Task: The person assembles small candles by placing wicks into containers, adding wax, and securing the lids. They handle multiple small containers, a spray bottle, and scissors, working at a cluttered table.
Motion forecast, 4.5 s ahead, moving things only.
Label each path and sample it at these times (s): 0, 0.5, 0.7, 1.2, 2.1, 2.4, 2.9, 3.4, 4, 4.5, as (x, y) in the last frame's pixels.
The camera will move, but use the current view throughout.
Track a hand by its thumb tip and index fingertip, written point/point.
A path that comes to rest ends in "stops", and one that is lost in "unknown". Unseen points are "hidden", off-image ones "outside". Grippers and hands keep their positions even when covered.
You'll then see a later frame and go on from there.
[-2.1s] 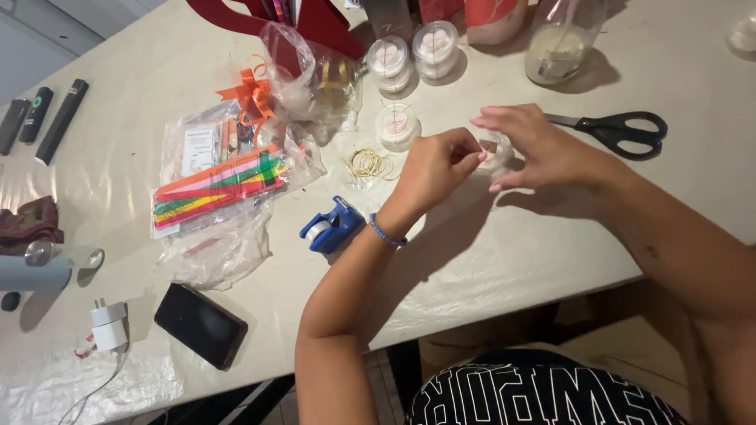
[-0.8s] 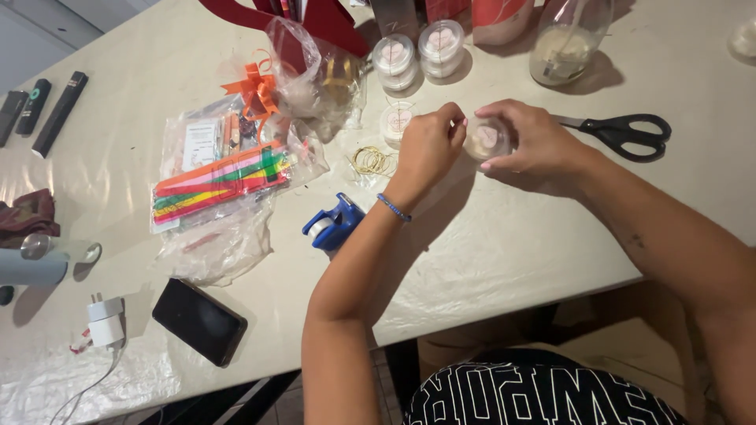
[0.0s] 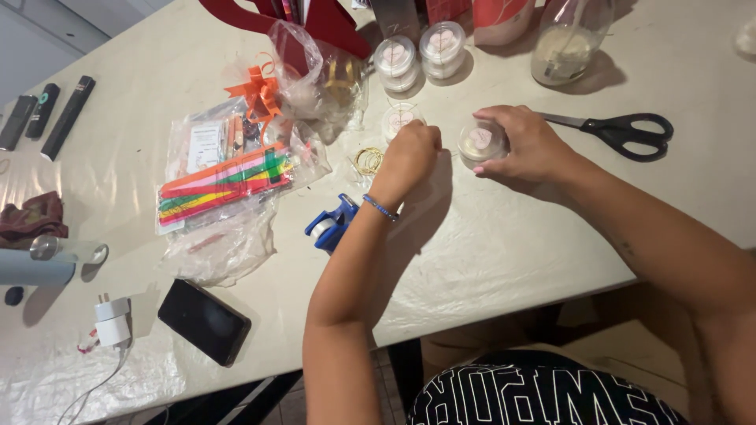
small clear lidded candle container: (482, 142) (478, 147) (479, 146) (476, 149) (472, 156) stops
thin gold string: (450, 142) (448, 144) (458, 147) (461, 147) (458, 128) (459, 130) (477, 141) (471, 147) (469, 145) (458, 151)
left hand: (433, 146)/(437, 152) (434, 149)/(431, 147) (450, 150)/(447, 147) (456, 150)/(453, 145) (459, 152)/(455, 147) (459, 153)/(456, 149) (460, 153)/(456, 151) (460, 150)/(457, 150) (459, 152)/(456, 151) (437, 153)/(431, 147)
right hand: (477, 174)/(477, 114) (468, 179)/(469, 124) (466, 179)/(466, 131) (470, 179)/(465, 136) (451, 134)/(444, 124) (452, 134)/(453, 130) (502, 124)/(499, 104) (512, 136)/(499, 116) (471, 136)/(463, 112) (470, 145)/(460, 110)

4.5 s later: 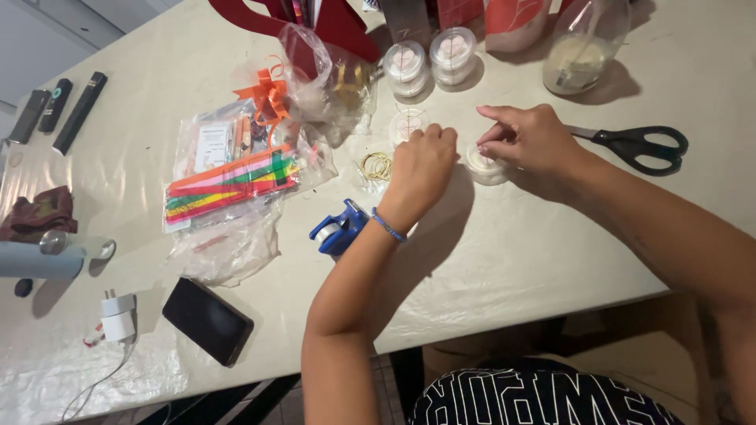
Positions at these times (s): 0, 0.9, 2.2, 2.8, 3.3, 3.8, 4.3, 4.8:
left hand: (450, 156)/(444, 150) (478, 155)/(474, 151) (471, 144)/(466, 145) (470, 144)/(462, 143) (471, 148)/(467, 147) stops
right hand: (484, 148)/(476, 113) (478, 146)/(475, 115) (480, 148)/(495, 126) (475, 146)/(471, 138) (484, 147)/(484, 148) (483, 151)/(484, 148) (487, 150)/(488, 139) (486, 143)/(490, 141)

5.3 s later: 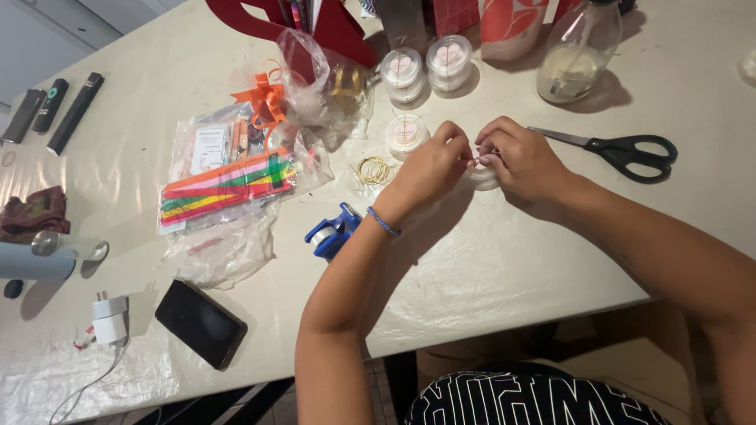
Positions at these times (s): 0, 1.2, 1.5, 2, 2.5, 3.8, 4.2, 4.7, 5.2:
left hand: (468, 165)/(465, 159) (462, 165)/(456, 161) (454, 167)/(453, 162) (461, 163)/(457, 163) (470, 153)/(461, 153) (477, 160)/(471, 162) (484, 161)/(477, 170) (475, 158)/(476, 157) (474, 159)/(474, 153)

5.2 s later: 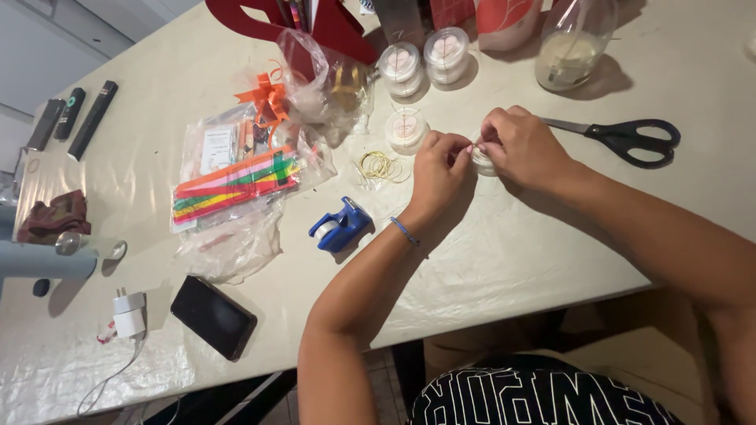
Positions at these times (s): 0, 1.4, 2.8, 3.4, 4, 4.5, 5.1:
left hand: (472, 151)/(472, 145) (471, 144)/(468, 146) (484, 141)/(467, 152) (479, 159)/(474, 163) (478, 153)/(474, 163) (470, 153)/(470, 154) (470, 152)/(470, 150)

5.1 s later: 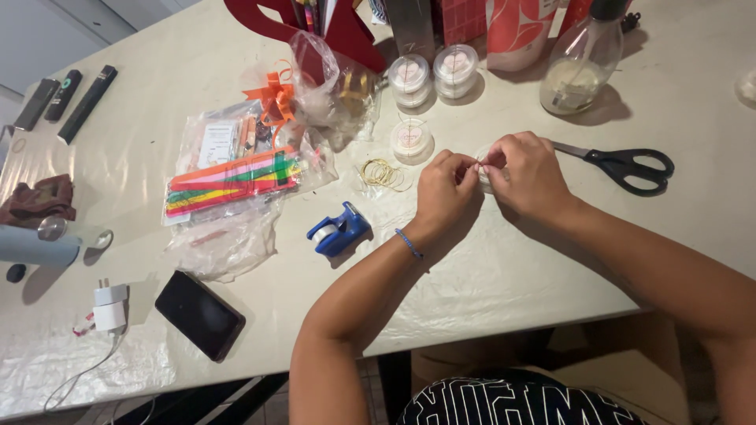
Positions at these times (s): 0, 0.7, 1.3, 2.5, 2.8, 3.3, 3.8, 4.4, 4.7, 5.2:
thin gold string: (480, 164) (481, 163) (479, 166) (484, 166) (486, 166) (482, 168) (483, 167) (488, 168) (487, 171) (496, 166)
left hand: (475, 167)/(475, 165) (480, 171)/(478, 168) (480, 167)/(472, 169) (474, 174)/(479, 166) (480, 171)/(483, 167) (476, 166)/(476, 169) (481, 167)/(482, 169) (477, 170)/(476, 171) (465, 169)/(464, 170) (488, 210)/(479, 140)
right hand: (486, 173)/(493, 159) (484, 167)/(488, 156) (481, 169)/(479, 161) (485, 165)/(488, 163) (486, 165)/(490, 164) (487, 164)/(491, 164) (486, 167)/(489, 165) (501, 165)/(504, 164) (503, 168)/(507, 164) (528, 178)/(507, 136)

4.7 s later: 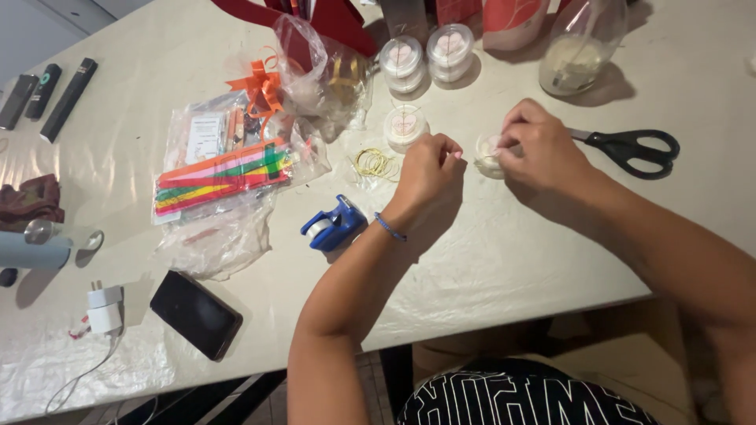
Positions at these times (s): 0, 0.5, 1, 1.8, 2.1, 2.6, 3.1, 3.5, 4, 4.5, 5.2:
small clear lidded candle container: (491, 157) (491, 157) (496, 154) (495, 160) (496, 159) (500, 161) (495, 165) (487, 154) (484, 130) (491, 130) (497, 134)
thin gold string: (483, 157) (492, 151) (493, 150) (494, 150) (495, 150) (498, 152) (494, 156) (486, 147) (482, 124) (486, 127) (491, 131)
left hand: (460, 155)/(459, 156) (485, 197)/(474, 124) (478, 171)/(481, 139) (470, 161)/(483, 154) (471, 159)/(483, 156) (471, 161)/(481, 154) (486, 190)/(483, 151) (487, 177)/(473, 134) (483, 157)/(461, 110) (482, 155)/(462, 111) (476, 152)/(471, 113)
right hand: (500, 153)/(504, 148) (526, 163)/(503, 119) (519, 165)/(523, 153) (521, 147)/(515, 140) (520, 163)/(506, 136) (517, 147)/(505, 136) (512, 181)/(509, 141) (503, 169)/(508, 136) (497, 149)/(515, 115) (499, 148)/(523, 119) (496, 158)/(534, 120)

